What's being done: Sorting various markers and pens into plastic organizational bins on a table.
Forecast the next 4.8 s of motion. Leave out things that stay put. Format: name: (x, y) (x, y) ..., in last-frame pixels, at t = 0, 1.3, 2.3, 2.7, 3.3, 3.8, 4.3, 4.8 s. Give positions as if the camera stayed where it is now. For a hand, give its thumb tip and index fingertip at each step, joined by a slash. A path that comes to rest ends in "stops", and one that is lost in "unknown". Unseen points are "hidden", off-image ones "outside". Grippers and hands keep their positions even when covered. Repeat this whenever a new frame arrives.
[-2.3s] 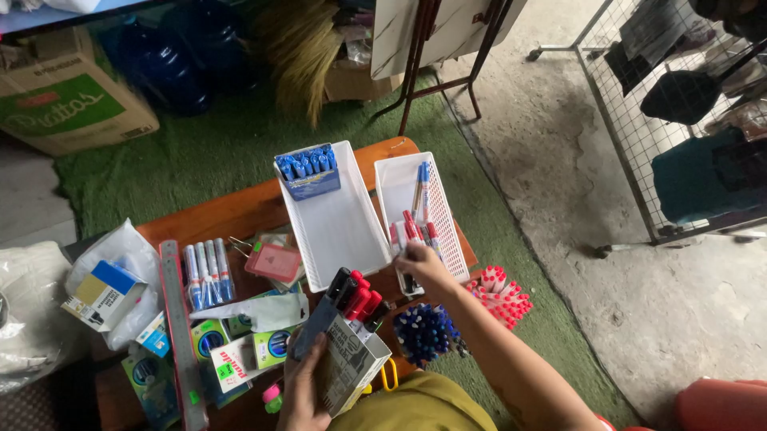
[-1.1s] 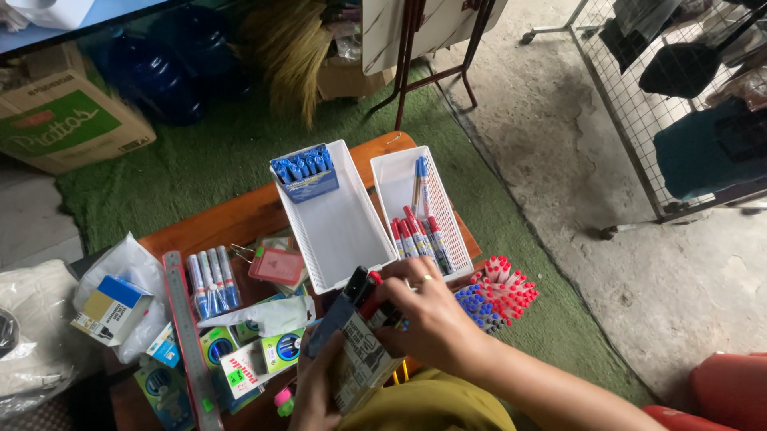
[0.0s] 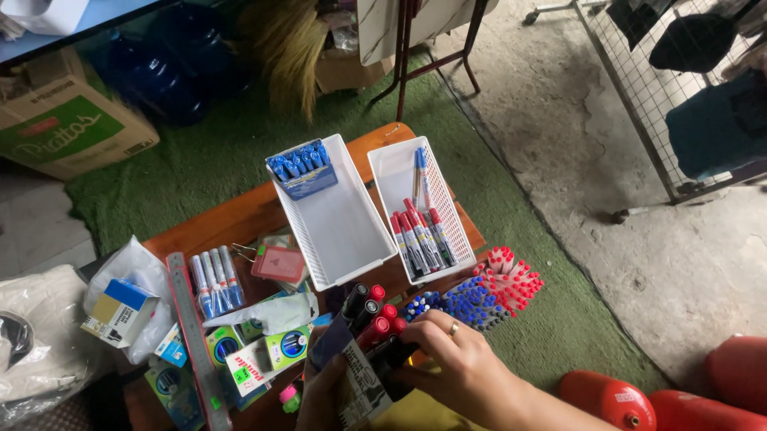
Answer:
Super Color marker box: (351, 377) outside outside (361, 427) (370, 430) stops
black-capped marker: (389, 356) (460, 363) (425, 358) (452, 323) (436, 314) (467, 287) (466, 304) (476, 287)
red-capped marker: hidden (402, 412) (385, 349) (386, 380) (377, 356) (382, 345) (381, 356) (382, 340)
left hand: (339, 356)/(339, 335) (338, 370)/(355, 355) (351, 358)/(378, 357) (347, 370)/(368, 358) (348, 372)/(367, 354) (346, 379)/(359, 359) (350, 378)/(362, 361) (344, 383)/(373, 378)
right hand: (403, 373)/(406, 339) (570, 380)/(560, 376) (397, 373)/(377, 349) (405, 399)/(381, 377) (402, 378)/(375, 357) (419, 363)/(400, 338) (401, 370)/(388, 338) (424, 352)/(397, 330)

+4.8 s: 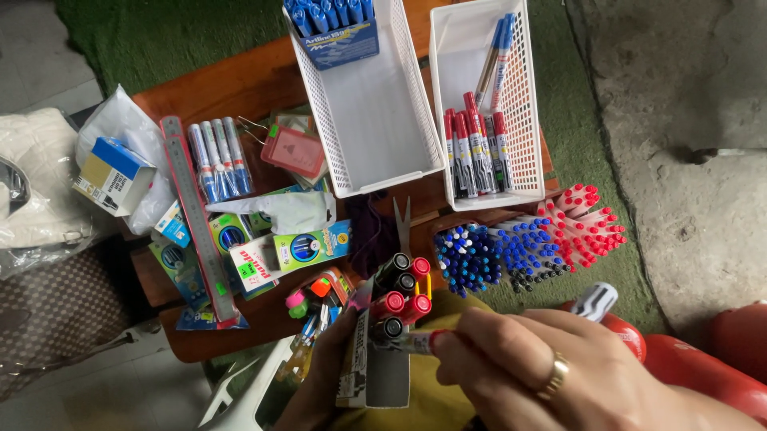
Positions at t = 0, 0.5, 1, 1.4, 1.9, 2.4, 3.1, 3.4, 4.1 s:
Super Color marker box: (372, 356) (374, 355) (372, 345) (368, 329) (358, 333) (354, 321) (353, 323) (356, 320) (360, 320)
black-capped marker: (590, 308) (571, 360) (492, 320) (431, 297) (454, 283) (437, 289) (483, 318) (473, 293) (622, 353)
red-capped marker: (422, 342) (436, 334) (423, 317) (411, 296) (402, 291) (399, 290) (400, 301) (406, 296) (487, 329)
left hand: (351, 309)/(382, 304) (352, 309)/(370, 285) (350, 309)/(382, 294) (339, 299)/(357, 280) (336, 344)/(332, 290) (329, 300)/(332, 274) (327, 303)/(329, 276) (334, 300)/(335, 276) (336, 296)/(337, 274)
right hand: (480, 370)/(449, 340) (490, 369)/(477, 314) (444, 346)/(439, 304) (406, 315)/(418, 277) (408, 297)/(415, 265) (387, 312)/(403, 284) (427, 314)/(442, 295) (418, 303)/(431, 267) (560, 314)/(563, 295)

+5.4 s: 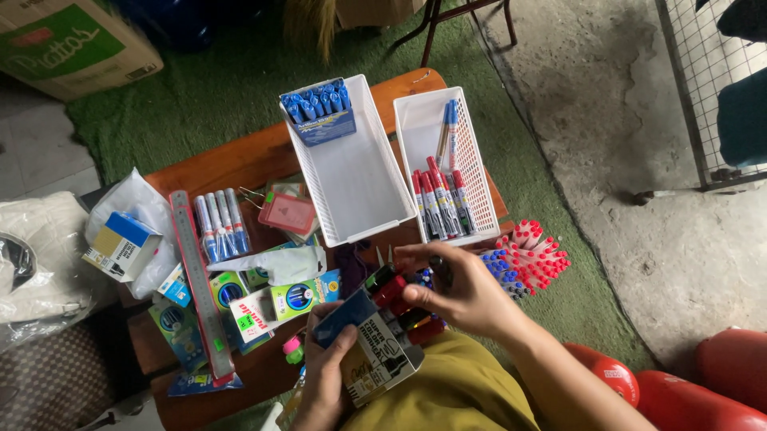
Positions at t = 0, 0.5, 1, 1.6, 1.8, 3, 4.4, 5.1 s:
Super Color marker box: (369, 350) (367, 351) (351, 336) (352, 334) (357, 336) (370, 346) (360, 341) (371, 351)
black-capped marker: (441, 271) (463, 231) (546, 302) (465, 322) (450, 315) (434, 247) (458, 301) hidden
black marker with green sticker: (380, 279) (391, 260) (464, 311) (419, 326) (418, 323) (431, 329) hidden (439, 347)
black-capped marker: hidden hidden hidden hidden hidden hidden (385, 278) (423, 257)
left hand: (351, 329)/(343, 309) (348, 327)/(342, 307) (338, 316)/(324, 298) (338, 315)/(325, 295) (340, 319)/(321, 293) (359, 340)/(338, 307) (339, 322)/(334, 297) (355, 330)/(349, 301)
right hand: (403, 292)/(398, 256) (428, 240)/(420, 228) (510, 289)/(506, 278) (436, 314)/(446, 306) (426, 313)/(424, 301) (406, 274)/(397, 262) (435, 323)/(437, 307) (459, 226)/(439, 226)

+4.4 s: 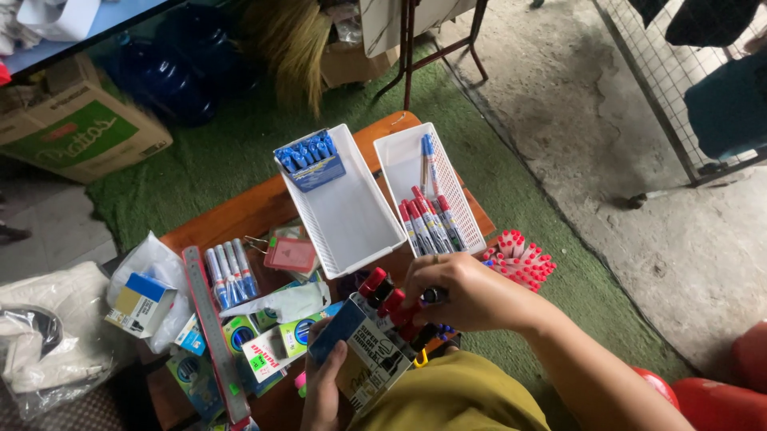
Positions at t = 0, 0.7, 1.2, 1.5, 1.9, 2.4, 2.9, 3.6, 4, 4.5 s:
Super Color marker box: (362, 357) (372, 363) (371, 366) (344, 388) (357, 372) (335, 373) (320, 381) (332, 389) (340, 388) (338, 393)
black-capped marker: (431, 295) hidden hidden hidden hidden hidden (551, 369) (547, 295) (465, 320) (427, 301)
black marker with green sticker: hidden (436, 353) (437, 355) (402, 430) (418, 403) (391, 420) hidden hidden hidden hidden
black-capped marker: (379, 295) (400, 262) (397, 292) (425, 304) hidden hidden hidden hidden hidden hidden
red-capped marker: hidden hidden hidden (383, 335) (408, 297) (443, 336) (375, 414) (382, 430) hidden hidden
left hand: (339, 339)/(334, 318) (353, 343)/(347, 319) (351, 345)/(346, 326) (319, 327)/(352, 325) (323, 325)/(346, 316) (309, 323)/(340, 303) (290, 308)/(344, 300) (309, 313)/(353, 318) (319, 308)/(364, 321) (321, 311)/(365, 317)
right hand: (414, 317)/(413, 302) (426, 230)/(410, 233) (421, 290)/(420, 275) (435, 321)/(435, 296) (443, 332)/(432, 297) (501, 356)/(505, 319) (598, 419)/(581, 418) (612, 305)/(560, 324) (496, 353)/(462, 328) (415, 325)/(408, 294)

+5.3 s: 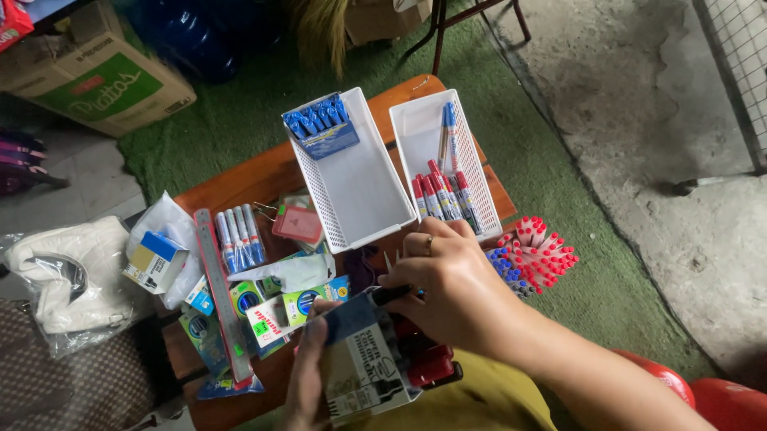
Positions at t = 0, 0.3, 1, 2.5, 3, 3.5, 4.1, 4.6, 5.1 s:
Super Color marker box: (363, 359) (356, 338) (341, 330) (343, 323) (351, 325) (350, 323) (346, 307) (351, 320) (345, 320)
black-capped marker: (386, 296) (370, 269) (350, 258) (347, 258) (345, 267) (344, 258) (343, 242) (355, 252) (352, 250)
red-capped marker: (429, 369) (420, 323) (419, 278) (393, 295) (395, 300) (395, 291) (391, 277) hidden hidden
black marker with green sticker: (469, 215) (469, 215) (469, 215) (469, 215) (469, 215) (450, 212) (418, 212) (224, 264) (272, 307)
left hand: (316, 318)/(343, 314) (330, 315)/(331, 302) (315, 306)/(316, 294) (325, 304)/(323, 292) (330, 312)/(324, 298) (328, 305)/(325, 290) (322, 290)/(324, 277) (329, 301)/(326, 286) (324, 301)/(322, 285)
right hand: (394, 313)/(389, 289) (391, 284)/(375, 244) (453, 260)/(455, 246) (416, 250)/(406, 227) (443, 199)/(442, 198) (452, 199)/(449, 199) (468, 268)/(460, 224) (388, 283)/(434, 170) (372, 277)/(395, 252)

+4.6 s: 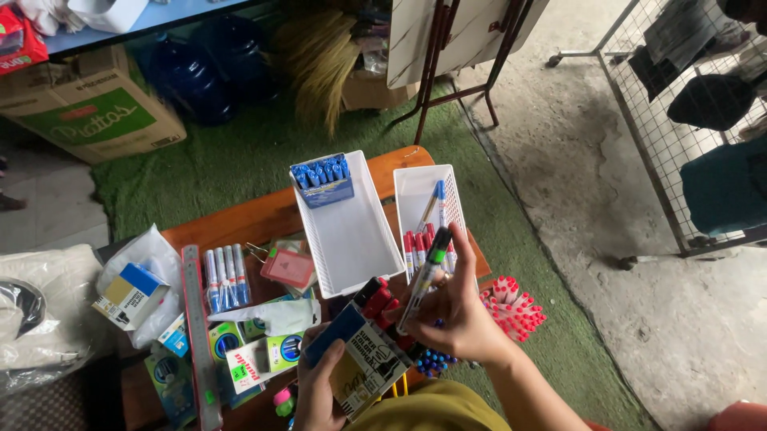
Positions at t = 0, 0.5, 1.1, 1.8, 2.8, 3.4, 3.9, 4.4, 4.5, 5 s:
Super Color marker box: (357, 362) (352, 361) (354, 365) (342, 369) (277, 365) (287, 353) (266, 345) (259, 334) (264, 338) (253, 333)
black marker with green sticker: (424, 279) (393, 307) (383, 321) (373, 336) (336, 353) (348, 364) outside (361, 388) (344, 373) (306, 360)
left hand: (338, 341)/(332, 326) (335, 340)/(329, 325) (332, 341)/(334, 328) (322, 342)/(321, 331) (208, 395)/(289, 323) (214, 366)/(282, 307) (173, 379)/(257, 294) (158, 371)/(256, 282) (159, 369)/(257, 282) (155, 364)/(247, 276)
right hand: (411, 324)/(458, 223) (388, 318)/(413, 295) (387, 328)/(406, 310) (386, 339)/(391, 322) (361, 367)/(358, 346) (383, 381)/(375, 356) outside outside/(422, 429) (389, 422)/(393, 397) (356, 414)/(326, 390)

